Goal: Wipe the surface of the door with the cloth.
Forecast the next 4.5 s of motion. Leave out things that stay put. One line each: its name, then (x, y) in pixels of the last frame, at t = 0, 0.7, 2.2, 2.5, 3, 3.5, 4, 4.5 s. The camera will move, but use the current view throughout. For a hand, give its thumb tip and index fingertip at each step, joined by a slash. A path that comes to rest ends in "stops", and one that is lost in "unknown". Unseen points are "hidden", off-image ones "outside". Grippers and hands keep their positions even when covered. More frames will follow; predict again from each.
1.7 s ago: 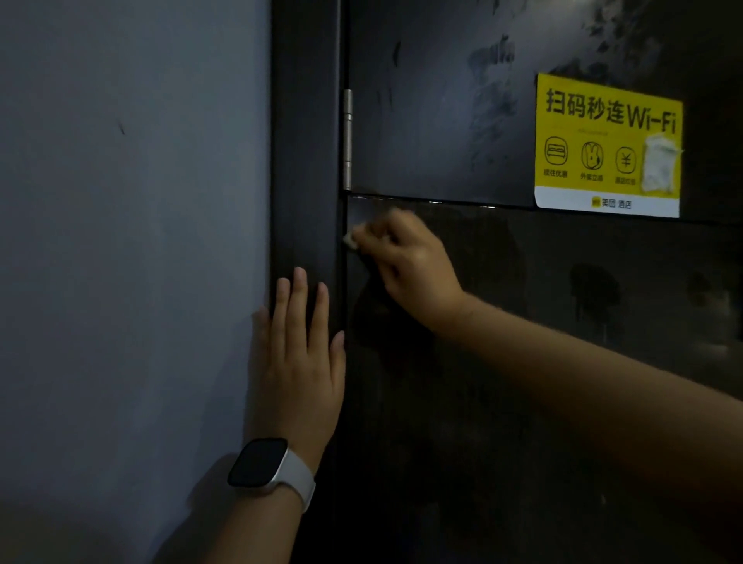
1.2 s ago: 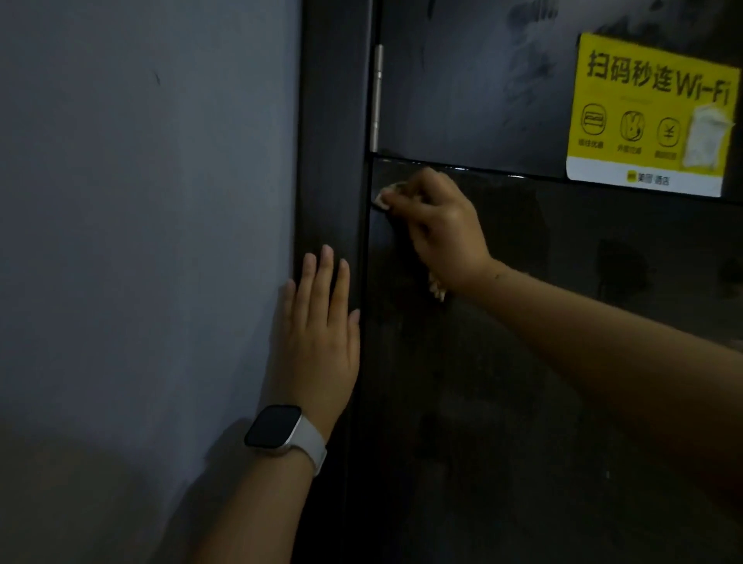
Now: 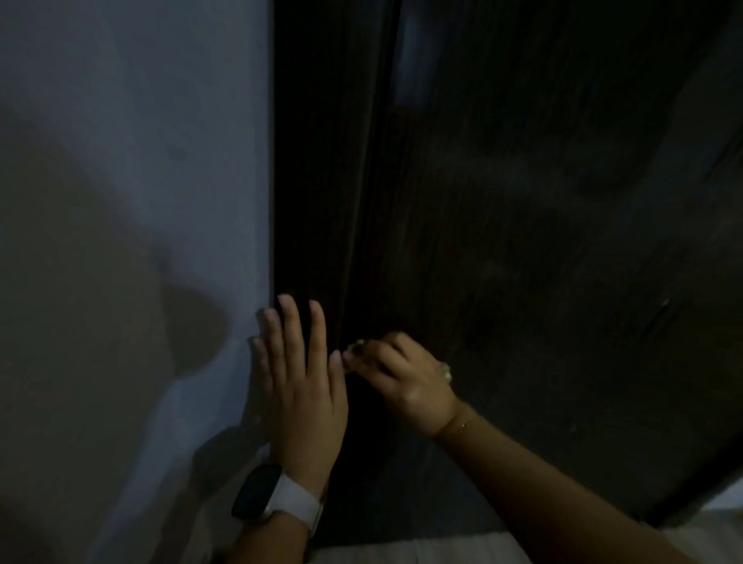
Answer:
green and white checkered cloth: (358, 349) (431, 382) (443, 379) (473, 364) (410, 494) (418, 485) (422, 508) (357, 519)
left hand: (336, 351)/(309, 300) (386, 364)/(337, 303) (376, 380)/(327, 323) (380, 447)/(328, 389) (381, 431)/(327, 391) (381, 430)/(322, 394) (386, 429)/(324, 395) (341, 460)/(308, 417)
right hand: (363, 366)/(350, 345) (434, 390)/(423, 374) (443, 397)/(427, 372) (476, 373)/(478, 362) (417, 487)/(420, 492) (426, 476)/(428, 480) (434, 499)/(434, 499) (353, 527)/(363, 517)

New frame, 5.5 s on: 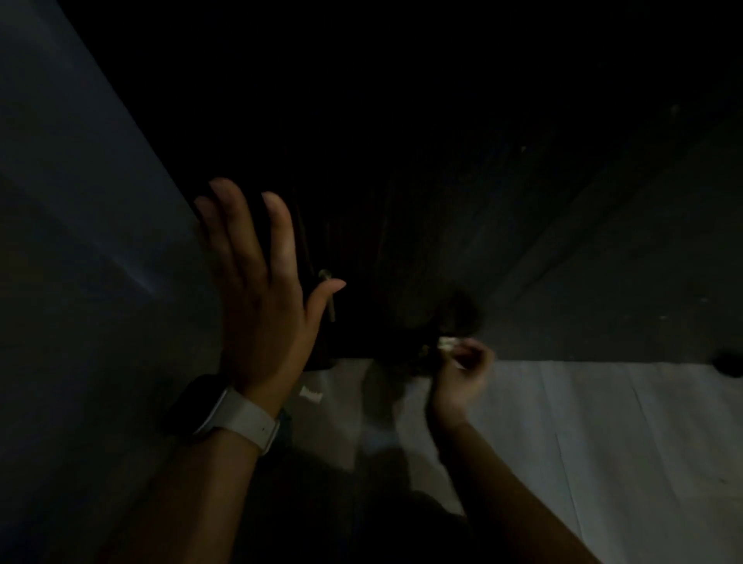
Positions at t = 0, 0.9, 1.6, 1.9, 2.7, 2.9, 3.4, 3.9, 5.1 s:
green and white checkered cloth: (445, 347) (510, 307) (476, 272) (392, 291) (598, 196) (471, 163) (380, 196) (332, 196) hidden
left hand: (347, 269)/(270, 180) (337, 273)/(258, 182) (312, 273)/(269, 183) (310, 276)/(268, 185) (313, 272)/(243, 170) (301, 229)/(176, 114) (299, 229)/(196, 97) (299, 236)/(194, 100) unknown
right hand: (447, 356)/(462, 342) (529, 299)/(546, 301) (481, 270)/(503, 268) (419, 275)/(422, 263) (639, 176)/(639, 161) (479, 194)/(472, 160) (398, 220)/(377, 191) (348, 220)/(323, 185) unknown

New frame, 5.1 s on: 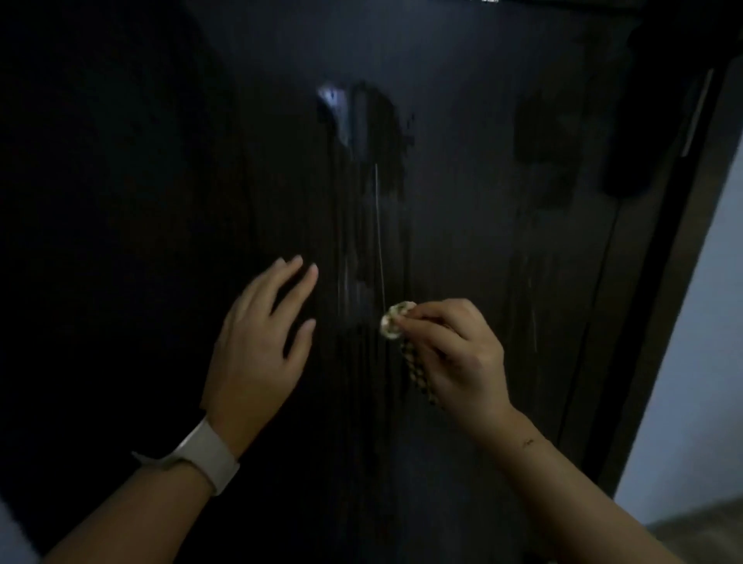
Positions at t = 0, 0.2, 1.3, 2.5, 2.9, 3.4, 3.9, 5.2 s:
green and white checkered cloth: (403, 331) (423, 252) (388, 298) (484, 141) (429, 82) (336, 79) outside (269, 190)
left hand: (308, 319)/(310, 267) (327, 243)/(318, 185) (313, 196)/(315, 139) (314, 194)/(306, 139) (314, 194)/(304, 139) (311, 195)/(310, 145) (165, 104)/(138, 35) (166, 114)/(144, 41)
right hand: (416, 329)/(406, 317) (438, 246)/(435, 223) (396, 298)/(386, 281) (502, 110)/(504, 90) (446, 82)/(433, 63) (365, 89)/(337, 54) (228, 20)/outside (287, 196)/(264, 188)

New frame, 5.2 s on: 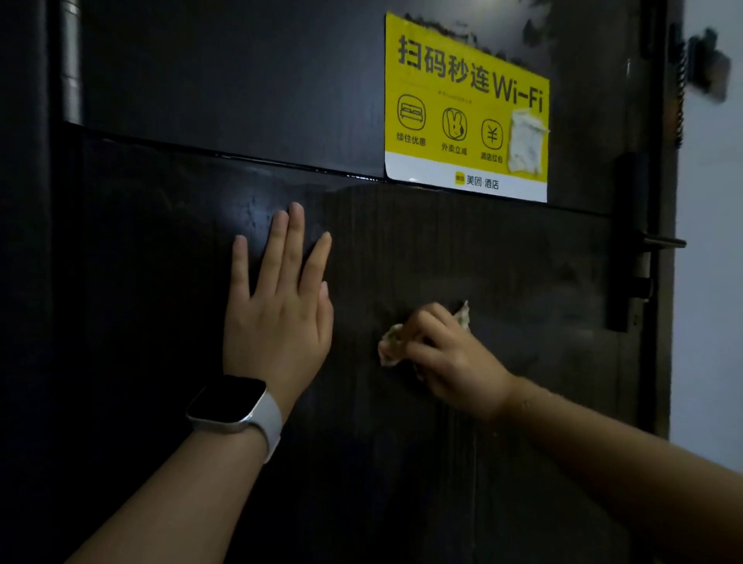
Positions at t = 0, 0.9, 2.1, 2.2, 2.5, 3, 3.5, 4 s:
green and white checkered cloth: (392, 345) (432, 293) (496, 362) (475, 428) (474, 483) (475, 494) (463, 554) outside
left hand: (320, 283)/(314, 225) (324, 285)/(318, 224) (443, 515)/(443, 420) (432, 535)/(423, 431) (420, 543)/(418, 436) (420, 537)/(418, 434) (419, 542)/(425, 443) outside/(353, 499)
right hand: (412, 351)/(387, 343) (451, 282)/(436, 270) (512, 368)/(503, 350) (490, 439)/(475, 418) (483, 493)/(468, 472) (487, 497)/(467, 485) (472, 561)/(453, 550) outside

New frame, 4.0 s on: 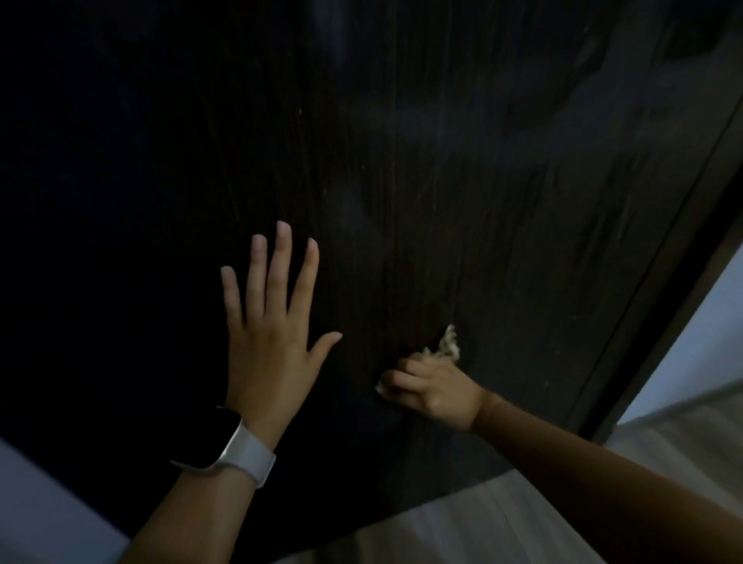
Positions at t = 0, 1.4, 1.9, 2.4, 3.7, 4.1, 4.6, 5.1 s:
green and white checkered cloth: (439, 352) (396, 445) (453, 507) (438, 515) (444, 500) (513, 386) (448, 389) (457, 390)
left hand: (333, 332)/(304, 239) (342, 416)/(332, 367) (433, 522)/(433, 504) (378, 462)/(404, 458) (424, 499)/(409, 472) (383, 414)/(379, 385) (396, 394)/(367, 338) (393, 393)/(368, 337)
right hand: (391, 381)/(376, 373) (401, 409)/(379, 376) (469, 456)/(455, 439) (490, 476)/(477, 490) (460, 493)/(437, 474) (533, 386)/(533, 376) (450, 399)/(449, 387) (457, 397)/(458, 391)

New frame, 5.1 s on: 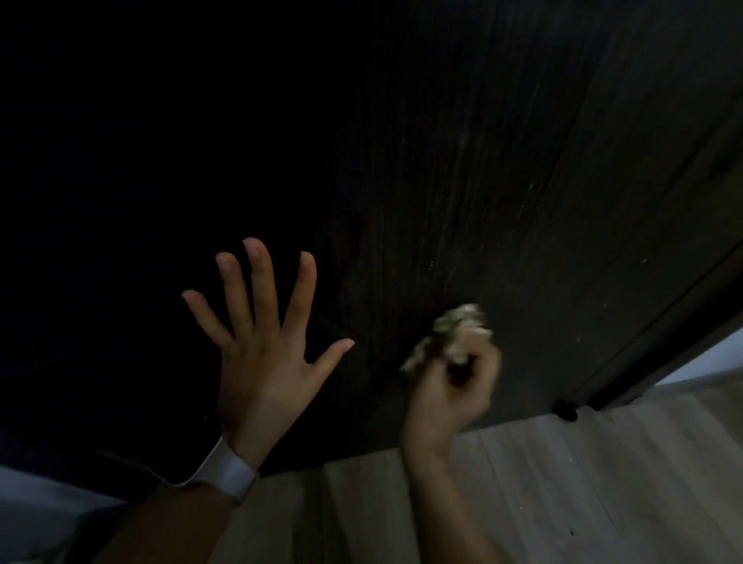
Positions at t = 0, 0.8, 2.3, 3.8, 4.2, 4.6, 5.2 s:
green and white checkered cloth: (450, 334) (511, 272) (234, 183) outside (280, 361) (338, 268) (482, 365)
left hand: (351, 332)/(299, 240) (313, 344)/(291, 248) (211, 282)/(41, 4) (63, 202)/outside (217, 328)/(138, 205) (285, 373)/(237, 298) (352, 386)/(325, 341)
right hand: (448, 344)/(451, 336) (507, 292)/(515, 265) (239, 236)/(185, 175) outside (283, 388)/(260, 364) (335, 289)/(324, 262) (476, 368)/(485, 367)

